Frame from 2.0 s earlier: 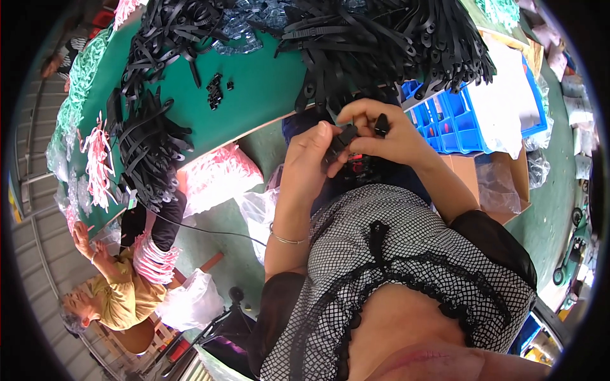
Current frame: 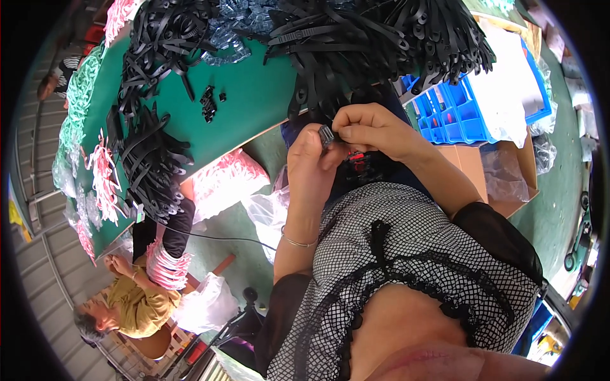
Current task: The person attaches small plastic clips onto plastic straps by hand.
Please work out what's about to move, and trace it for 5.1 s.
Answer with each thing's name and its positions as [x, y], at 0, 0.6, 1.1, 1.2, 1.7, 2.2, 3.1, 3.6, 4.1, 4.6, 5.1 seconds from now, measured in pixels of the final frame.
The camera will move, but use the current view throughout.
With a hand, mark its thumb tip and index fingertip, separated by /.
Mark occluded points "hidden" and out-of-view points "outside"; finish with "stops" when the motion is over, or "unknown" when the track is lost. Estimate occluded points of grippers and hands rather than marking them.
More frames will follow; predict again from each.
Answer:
black plastic strap: [336, 136] [337, 135] [335, 139] [334, 139] [336, 141] [347, 137] [362, 142] [355, 144] [355, 133] [352, 146] [364, 174]
small translucent blue-grey clip: [326, 134] [322, 139] [325, 141] [325, 140] [327, 143] [343, 140] [351, 147] [350, 150] [349, 141] [355, 158] [362, 176]
left hand: [306, 133]/[330, 141] [299, 136]/[327, 149] [302, 136]/[329, 148] [303, 137]/[330, 148] [306, 137]/[333, 151] [331, 136]/[343, 137] [341, 140]/[345, 144] [340, 146]/[342, 151] [348, 145]/[336, 137] [367, 162]/[361, 164] [352, 174]/[359, 181]
right hand: [341, 130]/[339, 138] [343, 130]/[338, 137] [339, 134]/[339, 141] [339, 134]/[340, 140] [343, 135]/[345, 142] [356, 131]/[353, 130] [360, 156]/[356, 137] [358, 157]/[354, 139] [356, 147]/[358, 129] [363, 150]/[371, 162] [377, 166]/[393, 173]

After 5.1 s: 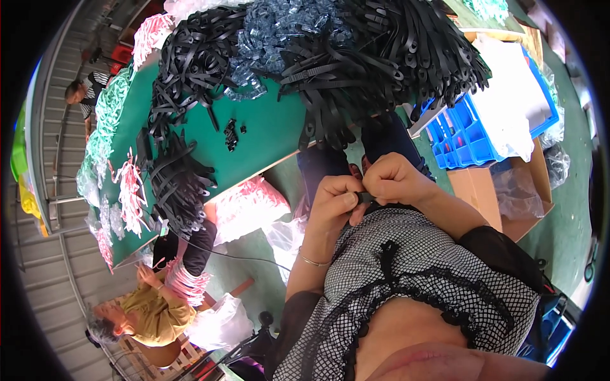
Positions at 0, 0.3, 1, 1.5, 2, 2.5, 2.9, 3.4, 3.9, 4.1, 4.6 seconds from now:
black plastic strap: [367, 197] [366, 170] [391, 166] [365, 201] hidden hidden hidden hidden hidden hidden hidden
small translucent blue-grey clip: [360, 197] [362, 190] [365, 176] hidden hidden hidden hidden hidden hidden hidden hidden
black plastic strap: hidden hidden hidden hidden [308, 54] [298, 40] [304, 6] [370, 23] [360, 137] [360, 145] [359, 151]
small translucent blue-grey clip: hidden hidden hidden hidden hidden hidden hidden [274, 81] [346, 151] [343, 157] [343, 160]
left hand: [350, 195]/[359, 202] [351, 169]/[359, 176] [335, 196]/[337, 182] [325, 217]/[320, 206] [326, 179]/[322, 169] [262, 100]/[257, 90] [259, 95]/[254, 89] [267, 90]/[269, 89] [327, 144]/[347, 148] [324, 149]/[347, 154] [323, 151]/[348, 154]
right hand: [373, 188]/[390, 195] [362, 185]/[355, 166] [394, 175]/[391, 160] [348, 109]/[348, 106] [320, 57]/[310, 51] [297, 30]/[295, 30] outside [383, 23]/[367, 18] [364, 149]/[359, 145] [362, 152]/[357, 149] [364, 154]/[357, 155]

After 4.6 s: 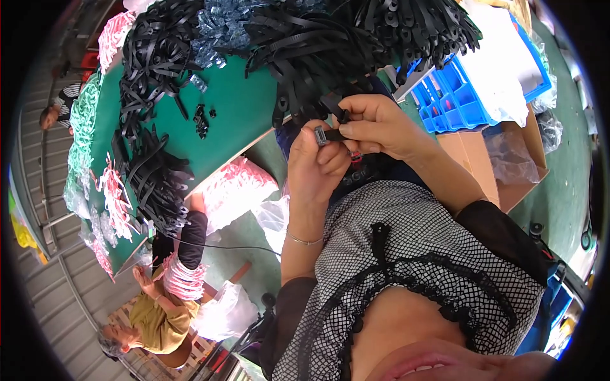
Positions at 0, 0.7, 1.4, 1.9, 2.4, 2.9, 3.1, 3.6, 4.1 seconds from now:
black plastic strap: [337, 124] [358, 125] [346, 139] [349, 143] [350, 142] [348, 165] [347, 140] [351, 132] [324, 141]
small translucent blue-grey clip: [320, 136] [333, 130] [328, 151] [330, 157] [332, 163] [334, 170] [335, 163] [338, 146] [282, 138]
left hand: [297, 129]/[325, 128] [324, 130]/[331, 130] [316, 143]/[325, 138] [326, 147]/[330, 148] [346, 161]/[340, 159] [324, 163]/[336, 168] [328, 149]/[339, 158] [323, 150]/[336, 153] [286, 142]/[307, 137]
right hand: [343, 127]/[335, 128] [345, 131]/[348, 122] [342, 154]/[337, 138] [339, 160]/[336, 145] [345, 153]/[352, 154] [354, 160]/[359, 165] [342, 163]/[335, 146] [343, 154]/[337, 137] [349, 132]/[337, 128]

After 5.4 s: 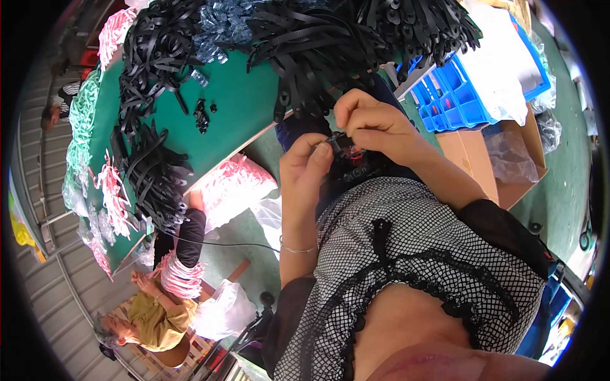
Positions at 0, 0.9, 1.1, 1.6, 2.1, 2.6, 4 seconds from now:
black plastic strap: [340, 139] [346, 138] [346, 139] [338, 133] [337, 142] [337, 152] [347, 167]
left hand: [326, 144]/[330, 137] [322, 149]/[322, 147] [321, 148]/[324, 146] [333, 142]/[326, 129] [343, 162]/[346, 166] [322, 156]/[335, 156] [309, 191]/[302, 180]
right hand: [355, 142]/[356, 141] [341, 157]/[335, 138] [344, 156]/[337, 137] [345, 140]/[348, 128] [346, 154]/[357, 165] [343, 162]/[345, 151] [347, 90]/[347, 85]

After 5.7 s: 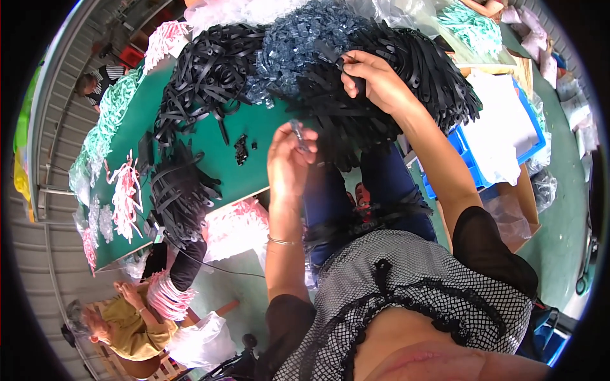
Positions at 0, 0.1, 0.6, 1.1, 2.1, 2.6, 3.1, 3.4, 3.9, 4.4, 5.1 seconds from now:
black plastic strap: [345, 69] [337, 58] [362, 138] [363, 176] [364, 179] [377, 177] [371, 182] [368, 183] [366, 183] [365, 186] [382, 184]
small translucent blue-grey clip: [298, 133] [307, 137] [331, 158] [341, 175] [348, 181] [353, 180] [350, 186] [352, 190] [350, 190] [355, 188] [359, 203]
left hand: [291, 134]/[296, 123] [303, 141]/[310, 130] [321, 156]/[337, 157] [326, 168]/[345, 173] [334, 175]/[352, 178] [346, 181]/[346, 178] [343, 182]/[347, 183] [345, 188]/[346, 190] [339, 193]/[342, 190] [348, 191]/[343, 183] [355, 199]/[358, 208]
right hand: [344, 64]/[340, 65] [348, 58]/[341, 62] [376, 133]/[362, 132] [372, 172]/[361, 172] [369, 176]/[358, 175] [367, 179]/[370, 176] [359, 195]/[359, 181] [359, 195]/[358, 182] [357, 196]/[354, 182] [356, 196]/[350, 186] [367, 193]/[372, 204]

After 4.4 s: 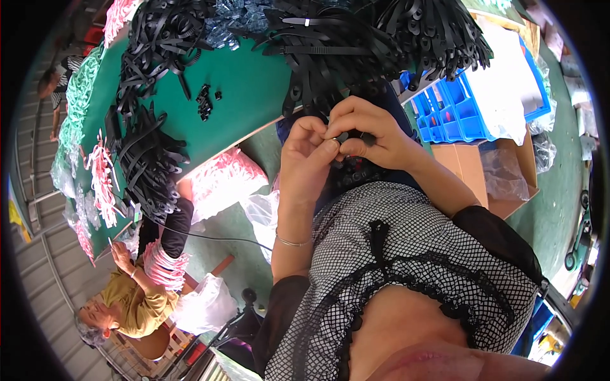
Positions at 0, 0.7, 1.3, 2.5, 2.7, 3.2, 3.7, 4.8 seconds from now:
black plastic strap: [355, 135] [377, 133] [362, 131] [332, 134] [344, 122] [336, 132] [337, 133] [346, 137]
small translucent blue-grey clip: [341, 138] [348, 157] [345, 142] [310, 119] [316, 125] [323, 128] [330, 137] [335, 141]
left hand: [333, 141]/[326, 131] [343, 153]/[347, 162] [337, 141]/[346, 147] [324, 126]/[326, 131] [304, 127]/[329, 147] [305, 129]/[332, 155] [339, 137]/[339, 138] [329, 141]/[325, 141]
right hand: [344, 148]/[335, 135] [358, 144]/[365, 158] [348, 155]/[344, 133] [346, 145]/[341, 131] [351, 127]/[345, 116] [347, 136]/[344, 124] [351, 130]/[351, 127] [343, 151]/[336, 135]

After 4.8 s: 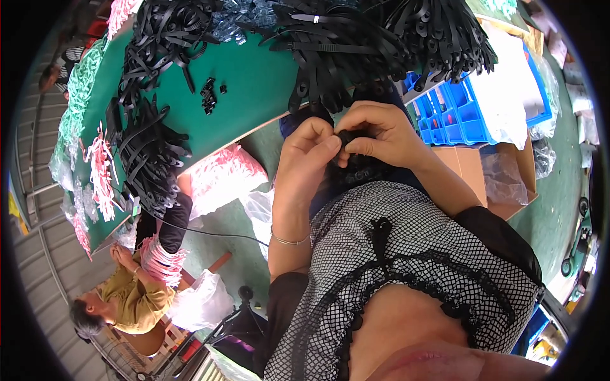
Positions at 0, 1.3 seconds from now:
black plastic strap: [353, 134] [362, 167]
small translucent blue-grey clip: [341, 138] [350, 167]
left hand: [336, 138]/[331, 138] [341, 165]/[349, 174]
right hand: [349, 148]/[342, 132] [372, 150]/[381, 165]

